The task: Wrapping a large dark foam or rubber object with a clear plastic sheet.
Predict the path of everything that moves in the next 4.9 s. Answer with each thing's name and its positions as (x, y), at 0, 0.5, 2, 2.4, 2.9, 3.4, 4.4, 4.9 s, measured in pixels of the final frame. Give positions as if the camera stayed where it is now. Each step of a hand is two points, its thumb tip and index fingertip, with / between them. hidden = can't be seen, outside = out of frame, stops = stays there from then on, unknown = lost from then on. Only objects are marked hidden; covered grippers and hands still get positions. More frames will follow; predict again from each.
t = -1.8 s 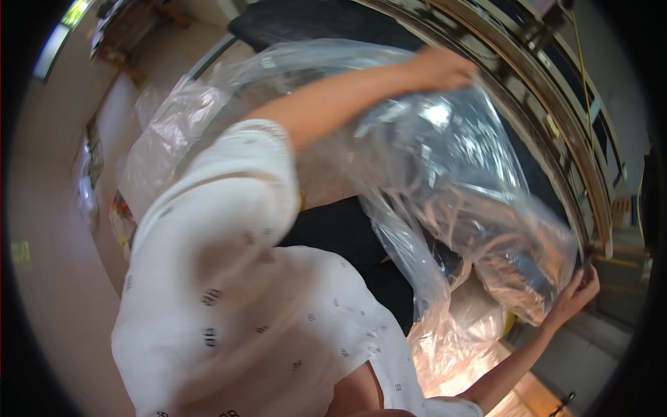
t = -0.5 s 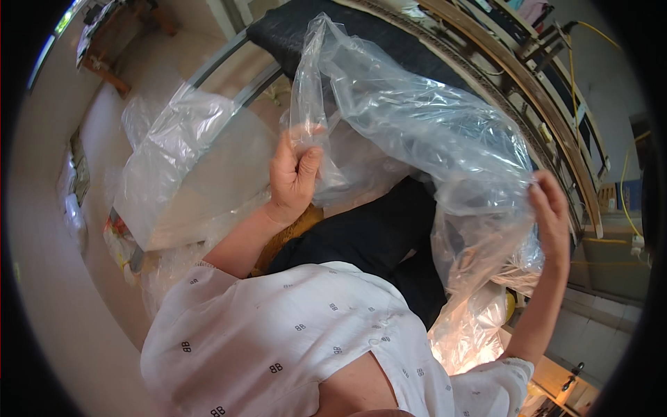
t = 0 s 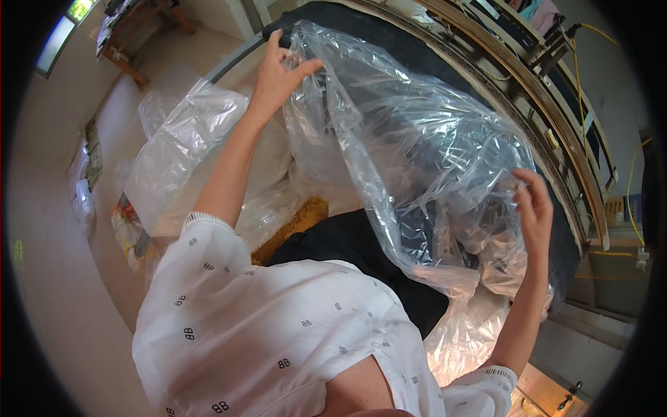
clear plastic sheet: (422, 151) (408, 156) (471, 155) (469, 146) (462, 143) (454, 146) (512, 234) (518, 237)
left hand: (319, 64)/(282, 32) (305, 49)/(304, 44) (417, 24)/(412, 25) (414, 24)/(403, 21) (400, 11)/(390, 16) (370, 46)/(349, 23) (427, 304)/(461, 280) (506, 220)/(520, 215)
right hand: (517, 190)/(518, 174) (516, 164)/(518, 160) (564, 198)/(560, 200) (563, 193)/(559, 200) (562, 195)/(559, 204) (427, 252)/(446, 215) (516, 234)/(509, 219) (515, 252)/(533, 229)

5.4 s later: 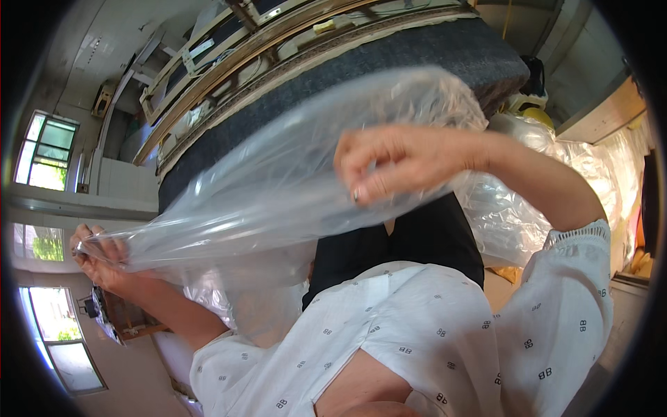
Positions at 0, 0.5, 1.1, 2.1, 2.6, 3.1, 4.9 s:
clear plastic sheet: (307, 172) (367, 209) (406, 221) (374, 154) (341, 171) (300, 176) (354, 192)
left hand: (80, 249)/(85, 240) (177, 148)/(173, 148) (160, 162)/(158, 165) (157, 197)/(155, 199) (163, 174)/(162, 176) (160, 170)/(161, 173) (176, 155)/(176, 157)
right hand: (363, 203)/(369, 196) (505, 295)/(503, 295) (596, 254)/(599, 252) (490, 39)/(488, 29) (317, 112)/(307, 113) (257, 238)/(256, 232) unknown

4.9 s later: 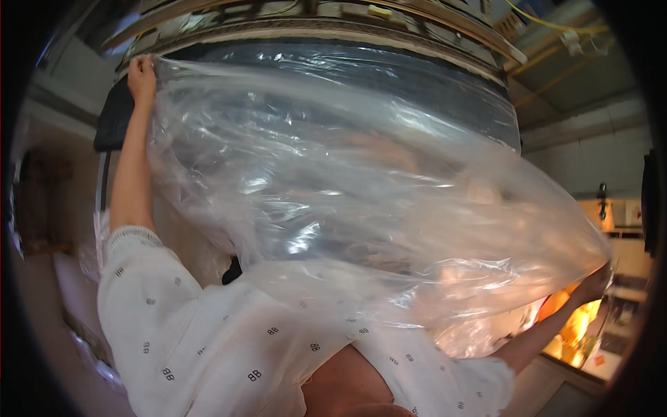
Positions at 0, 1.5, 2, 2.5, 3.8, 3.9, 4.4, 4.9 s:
clear plastic sheet: (349, 188) (353, 158) (323, 138) (306, 123) (277, 131) (287, 145) (373, 169) (394, 192)
left hand: (149, 55)/(147, 58) (69, 161)/(71, 155) (118, 78)/(116, 79) (151, 46)/(144, 53) (86, 92)/(87, 96) (66, 102)/(61, 104) (415, 86)/(411, 78) (137, 75)/(131, 76)
right hand: (607, 265)/(610, 258) (477, 88)/(479, 88) (503, 78)/(504, 80) (511, 82)/(516, 85) (482, 91)/(478, 93) (449, 82)/(447, 90) (464, 138)/(473, 140) (524, 260)/(521, 263)

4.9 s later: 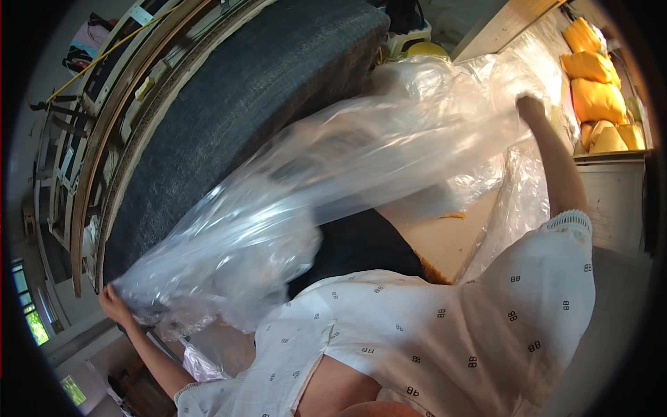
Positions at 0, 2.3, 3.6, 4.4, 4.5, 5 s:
clear plastic sheet: (302, 198) (238, 266) (264, 193) (216, 214) (197, 226) (221, 198)
left hand: (108, 284)/(107, 286) (104, 276)/(103, 278) (117, 315)/(119, 316) (123, 356)/(121, 351) (105, 349)/(102, 343) (98, 286)/(99, 286)
right hand: (518, 102)/(519, 106) (406, 42)/(393, 41) (328, 7)/outside outside outside outside

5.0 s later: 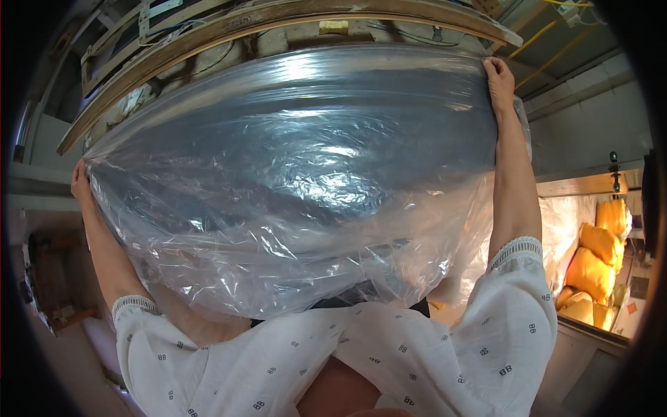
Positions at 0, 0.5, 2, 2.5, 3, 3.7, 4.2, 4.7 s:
clear plastic sheet: (302, 182) (302, 174) (388, 213) (400, 195) (331, 219) (268, 231) (355, 249) (323, 203)
left hand: (81, 161)/(81, 161) (78, 167)/(79, 174) (255, 92)/(249, 93) (106, 216)/(107, 218) (124, 164)/(123, 164) (123, 139)/(126, 142) (119, 138)/(120, 138) (103, 181)/(100, 180)
right hand: (485, 60)/(485, 61) (489, 58)/(499, 66) (516, 284)/(519, 279) (544, 117)/(547, 105) (515, 100)/(510, 102) (294, 233)/(295, 218) (594, 230)/(597, 209) (482, 198)/(470, 184)

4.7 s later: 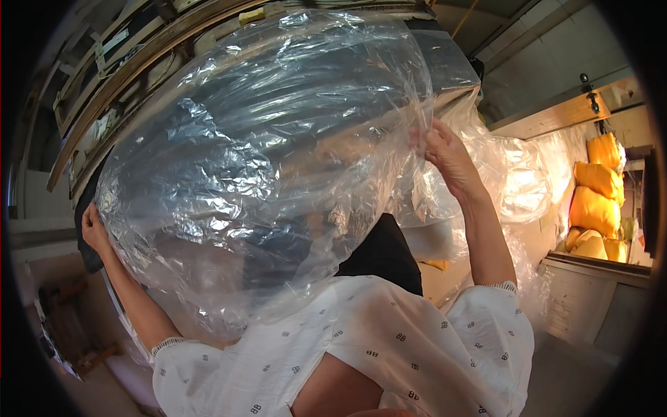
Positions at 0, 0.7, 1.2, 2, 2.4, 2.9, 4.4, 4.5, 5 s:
clear plastic sheet: (276, 172) (298, 188) (275, 179) (279, 181) (284, 178) (300, 186) (264, 158) (264, 155) (263, 161)
left hand: (91, 206)/(90, 207) (90, 214)/(90, 214) (90, 216)/(90, 216) (72, 273)/(71, 268) (77, 273)/(77, 269) (91, 298)/(90, 295) (74, 191)/(79, 187) (71, 192)/(76, 187) (44, 262)/(43, 255)
right hand: (430, 128)/(420, 121) (451, 105)/(455, 97) (385, 47)/(393, 50) (386, 36)/(395, 30) (393, 60)/(392, 48) (402, 41)/(411, 38) (414, 0)/(423, 6) outside/(425, 5) (378, 30)/(375, 33)

